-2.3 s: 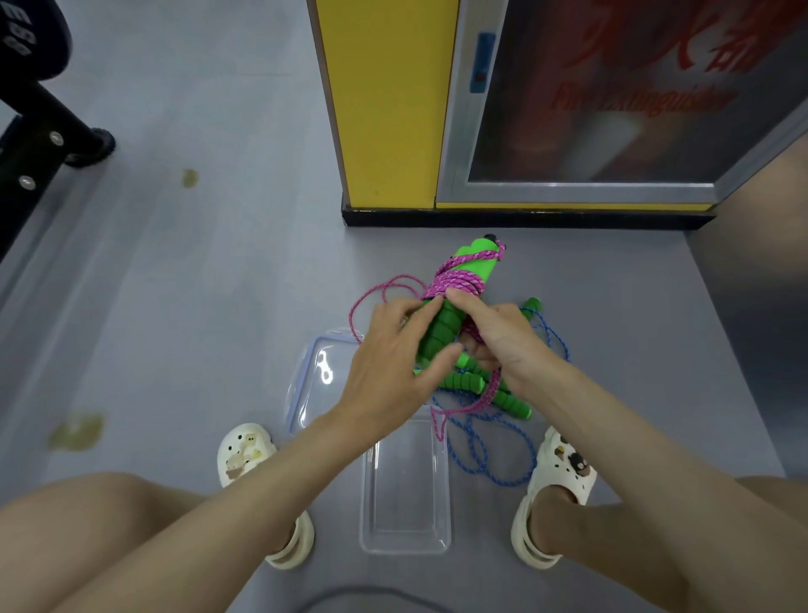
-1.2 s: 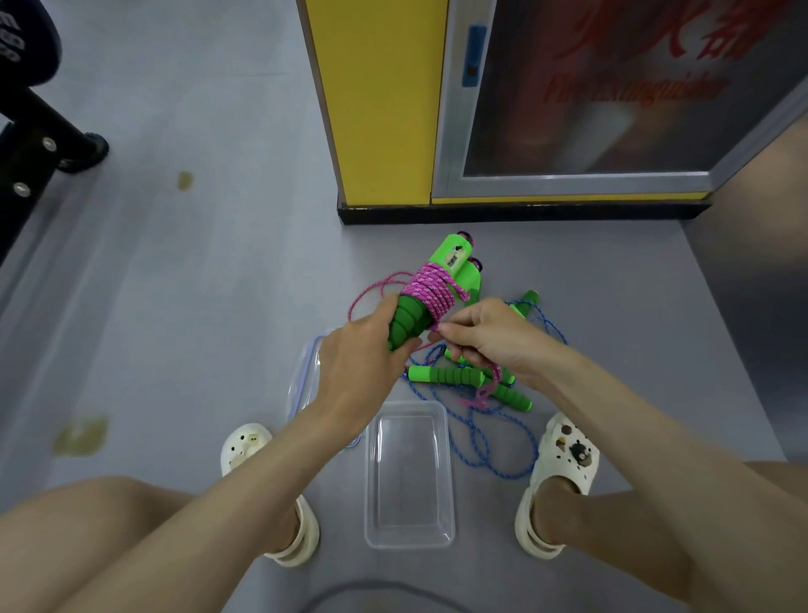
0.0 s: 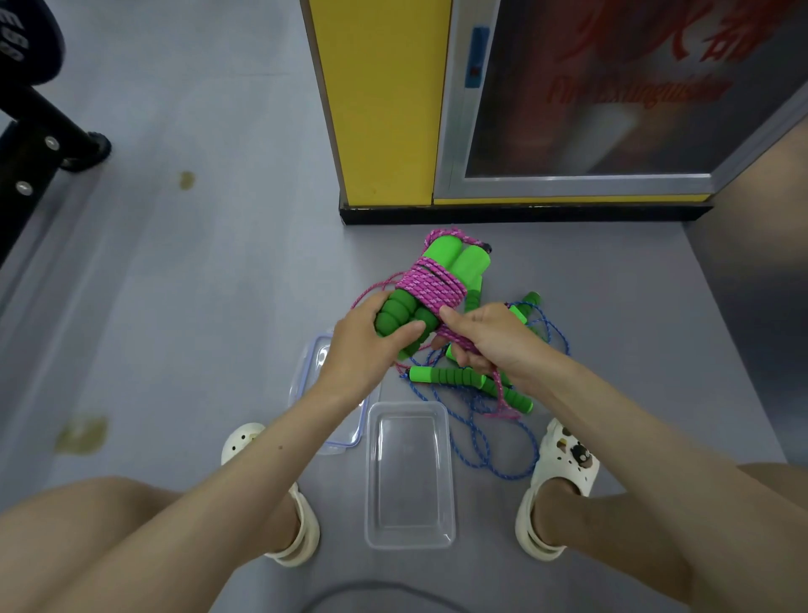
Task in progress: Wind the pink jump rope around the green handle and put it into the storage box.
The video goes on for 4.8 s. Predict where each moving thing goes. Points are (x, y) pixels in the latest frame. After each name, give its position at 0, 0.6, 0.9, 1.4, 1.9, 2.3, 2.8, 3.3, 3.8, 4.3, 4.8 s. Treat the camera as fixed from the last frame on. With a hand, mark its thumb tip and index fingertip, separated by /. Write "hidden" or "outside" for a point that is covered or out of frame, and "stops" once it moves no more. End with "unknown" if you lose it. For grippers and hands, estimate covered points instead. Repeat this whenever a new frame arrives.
pink jump rope with green handles: (432, 287) (445, 298) (462, 290) (446, 294) (424, 303) (424, 311) (419, 303) (422, 300) (442, 314) (448, 321) (413, 319)
left hand: (421, 321)/(414, 301) (395, 349)/(410, 297) (430, 350)/(442, 298) (434, 323)/(427, 317) (430, 334)/(429, 329) (428, 347)/(405, 318) (417, 345)/(404, 305) (415, 339)/(405, 287) (385, 367)/(412, 310) (427, 376)/(424, 309) (426, 358)/(402, 314)
right hand: (439, 305)/(434, 347) (444, 277)/(420, 348) (447, 283)/(450, 325) (446, 284)/(458, 341) (429, 295)/(453, 354) (431, 312)/(448, 368) (441, 339)/(445, 355) (437, 328)/(431, 356) (446, 287)/(440, 332) (448, 295)/(456, 328) (427, 305)/(449, 334)

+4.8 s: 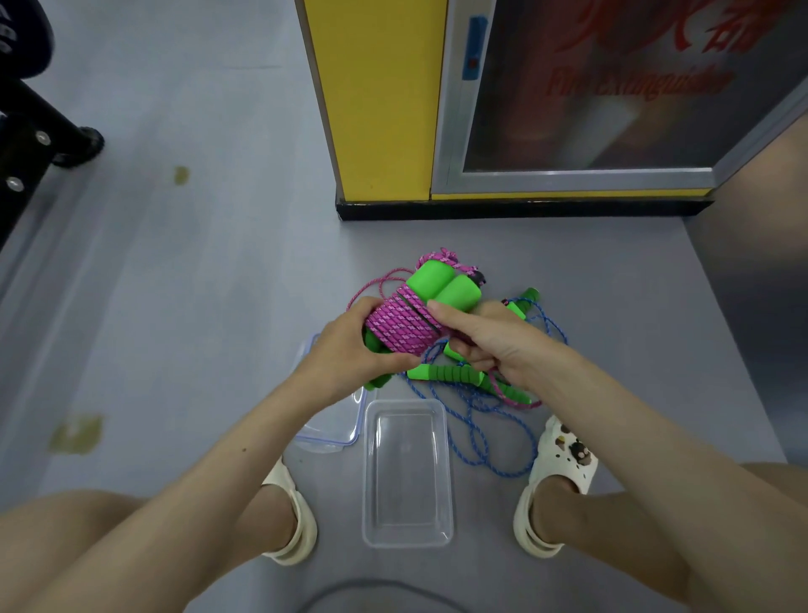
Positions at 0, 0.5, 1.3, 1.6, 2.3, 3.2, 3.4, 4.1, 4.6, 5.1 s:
pink jump rope with green handles: (409, 317) (409, 318) (423, 325) (419, 322) (413, 328) (410, 321) (397, 316) (393, 307) stops
left hand: (422, 358)/(398, 312) (417, 348)/(385, 303) (397, 370)/(396, 316) (398, 369)/(392, 316) (405, 362)/(390, 319) (412, 316)/(422, 336) (408, 326)/(398, 317) (413, 327)/(388, 289) (421, 330)/(371, 259) (429, 338)/(372, 273)
right hand: (423, 303)/(446, 333) (428, 318)/(433, 347) (438, 341)/(458, 345) (441, 325)/(433, 323) (418, 340)/(424, 339) (419, 289)/(424, 309) (419, 298)/(424, 331) (430, 293)/(421, 311) (427, 322)/(427, 338) (432, 317)/(421, 331)

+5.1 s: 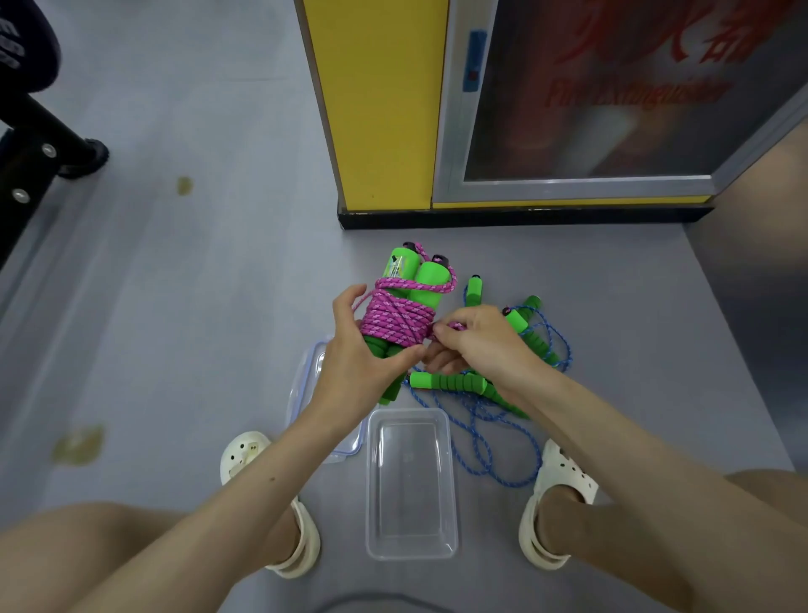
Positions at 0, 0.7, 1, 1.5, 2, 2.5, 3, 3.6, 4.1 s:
pink jump rope with green handles: (400, 317) (398, 319) (405, 322) (391, 303) (420, 320) (428, 330) (431, 331) (434, 316) (436, 322)
left hand: (432, 349)/(375, 284) (430, 350)/(366, 278) (437, 363)/(380, 280) (398, 311)/(393, 302) (445, 353)/(405, 287) (457, 370)/(412, 286) (463, 365)/(422, 294) (440, 336)/(441, 335) (437, 341)/(431, 301)
right hand: (435, 328)/(424, 342) (400, 328)/(423, 322) (404, 333)/(421, 331) (454, 337)/(442, 328) (419, 297)/(408, 300) (413, 311)/(410, 302) (413, 310)/(418, 303) (440, 313)/(424, 322) (447, 330)/(443, 336)

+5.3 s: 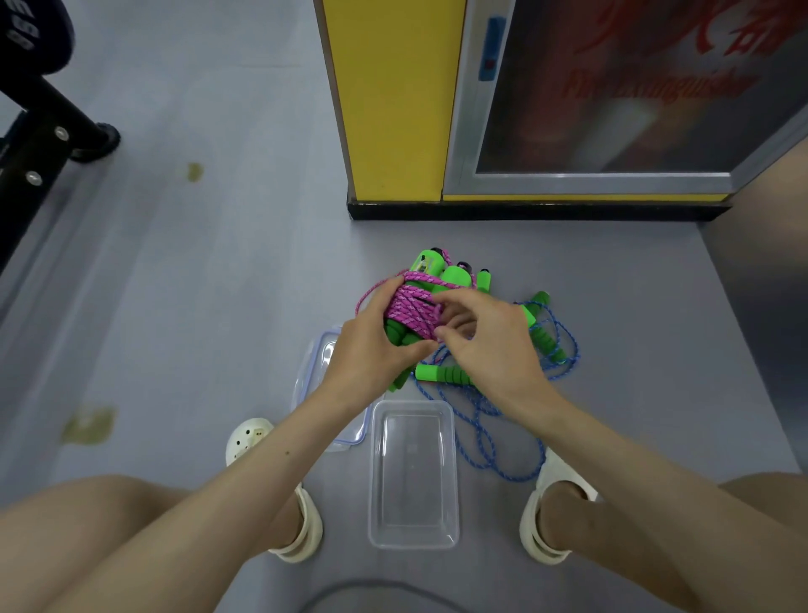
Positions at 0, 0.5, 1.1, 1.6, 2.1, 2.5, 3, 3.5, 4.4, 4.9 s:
pink jump rope with green handles: (418, 311) (414, 307) (419, 315) (431, 323) (440, 319) (423, 326) (407, 331) (414, 335) (418, 346) (412, 337)
left hand: (441, 343)/(409, 275) (442, 336)/(408, 271) (447, 349)/(415, 280) (450, 360)/(426, 279) (462, 358)/(434, 289) (436, 342)/(419, 311) (420, 336)/(399, 314) (423, 331)/(404, 315) (431, 335)/(416, 328) (422, 334)/(406, 319)
right hand: (437, 327)/(430, 296) (435, 323)/(420, 296) (440, 315)/(426, 294) (440, 327)/(444, 315) (458, 316)/(457, 309) (437, 336)/(445, 333) (429, 349)/(426, 335) (431, 347)/(423, 324) (434, 348)/(433, 335) (433, 334)/(429, 330)

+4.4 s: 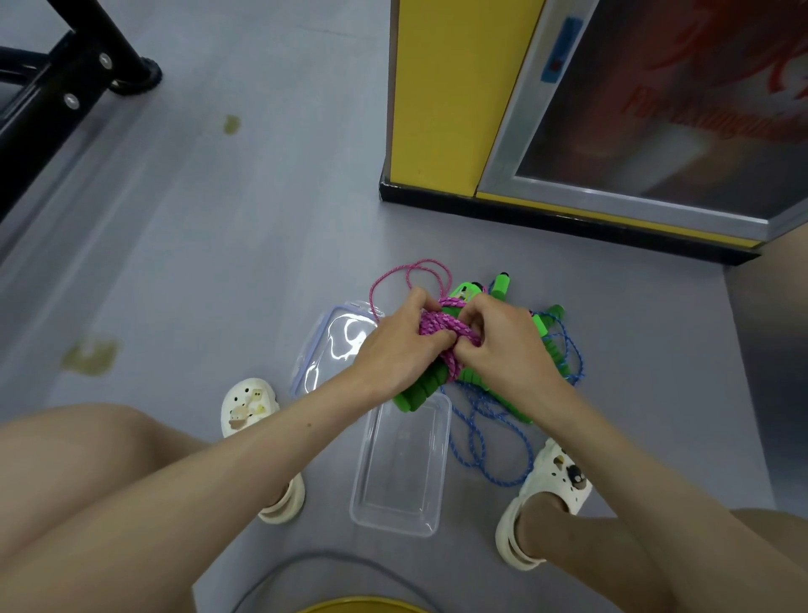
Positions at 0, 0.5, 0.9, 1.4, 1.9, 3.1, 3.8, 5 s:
pink jump rope with green handles: (442, 334) (437, 324) (453, 311) (455, 317) (421, 292) (440, 314) (447, 317) (426, 308)
left hand: (457, 325)/(444, 315) (449, 322)/(435, 304) (448, 334)/(444, 311) (438, 357)/(449, 326) (428, 292)/(412, 269) (466, 339)/(447, 304) (461, 336)/(466, 328) (449, 340)/(435, 304)
right hand: (458, 339)/(459, 326) (459, 324)/(455, 320) (460, 328)/(461, 327) (454, 349)/(459, 354) (484, 328)/(479, 324) (487, 271)/(478, 280) (460, 316)/(469, 304) (423, 320)/(432, 308)

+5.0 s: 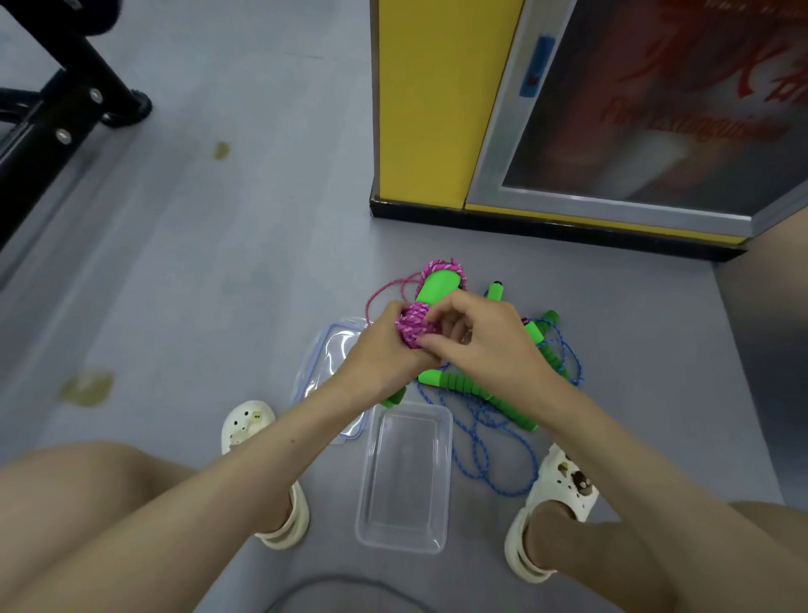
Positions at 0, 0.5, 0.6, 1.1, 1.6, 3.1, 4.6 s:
pink jump rope with green handles: (418, 324) (425, 309) (425, 309) (427, 316) (426, 322) (428, 332) (437, 328)
left hand: (443, 354)/(428, 319) (448, 351)/(419, 280) (449, 351)/(420, 280) (437, 355)/(418, 284) (427, 355)/(416, 289) (421, 373)/(421, 329) (423, 372)/(421, 337)
right hand: (416, 336)/(424, 324) (439, 313)/(443, 307) (442, 310)/(442, 306) (438, 313)/(432, 304) (433, 326)/(426, 314) (438, 317)/(433, 319) (438, 340)/(450, 338)

